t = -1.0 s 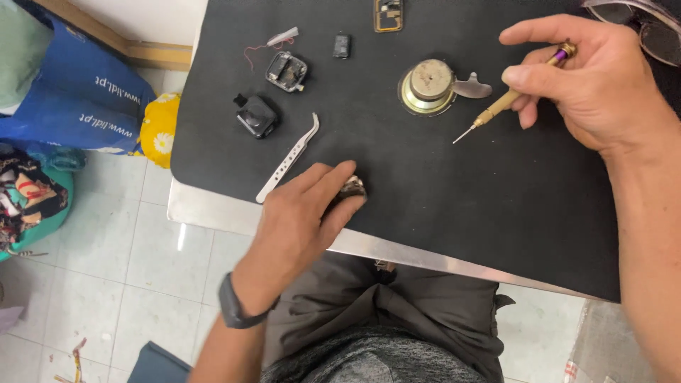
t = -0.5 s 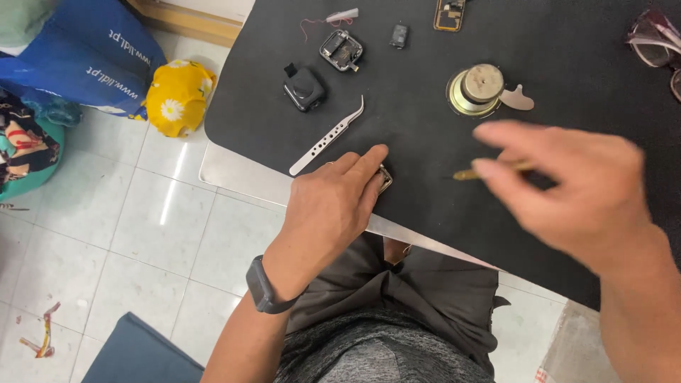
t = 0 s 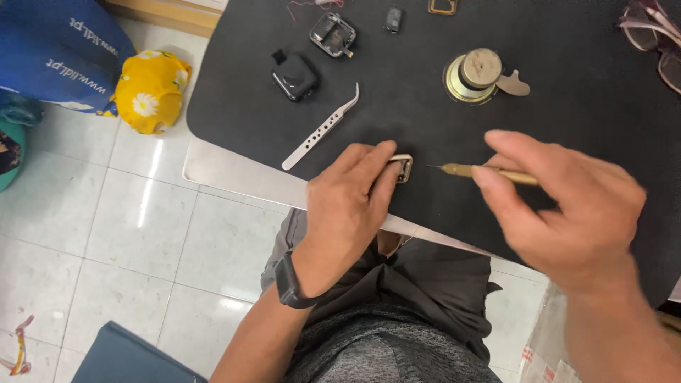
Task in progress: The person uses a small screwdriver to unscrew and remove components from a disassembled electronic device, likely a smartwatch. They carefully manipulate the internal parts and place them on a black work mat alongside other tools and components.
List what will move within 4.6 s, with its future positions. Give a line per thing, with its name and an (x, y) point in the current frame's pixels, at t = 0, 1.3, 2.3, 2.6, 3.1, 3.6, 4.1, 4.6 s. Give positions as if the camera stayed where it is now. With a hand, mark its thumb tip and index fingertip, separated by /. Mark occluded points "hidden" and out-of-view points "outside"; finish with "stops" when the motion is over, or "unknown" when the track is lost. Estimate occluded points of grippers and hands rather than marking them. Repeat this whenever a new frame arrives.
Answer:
small gold screwdriver: (500, 174) (456, 175) (444, 143) (434, 142) (417, 141) hidden hidden hidden
open smartwatch body with grey inner plate: (399, 169) (391, 173) (389, 171) (388, 172) (389, 172) (389, 173) (392, 169) (385, 175)
left hand: (394, 162)/(392, 144) (393, 188)/(380, 156) (385, 184)/(388, 178) (382, 185)/(390, 183) (383, 186)/(388, 184) (385, 189)/(390, 184) (382, 185)/(388, 186) (381, 184)/(388, 188)
right hand: (486, 154)/(497, 139) (447, 151)/(449, 144) (413, 127)/(419, 124) (408, 125)/(380, 112) (418, 138)/(378, 109) (405, 134)/(372, 125) (403, 127)/(449, 144) (436, 138)/(423, 159)

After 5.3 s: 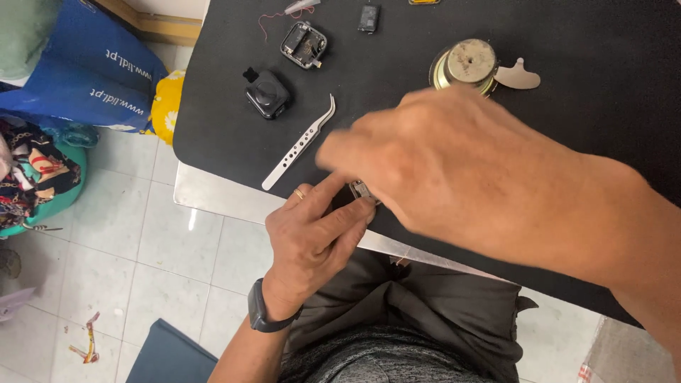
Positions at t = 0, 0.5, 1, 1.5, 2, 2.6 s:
right hand: (399, 150)/(388, 184) (399, 133)/(395, 171) (397, 140)/(406, 185) (372, 149)/(365, 178) (360, 167)/(322, 160) (367, 133)/(369, 163)

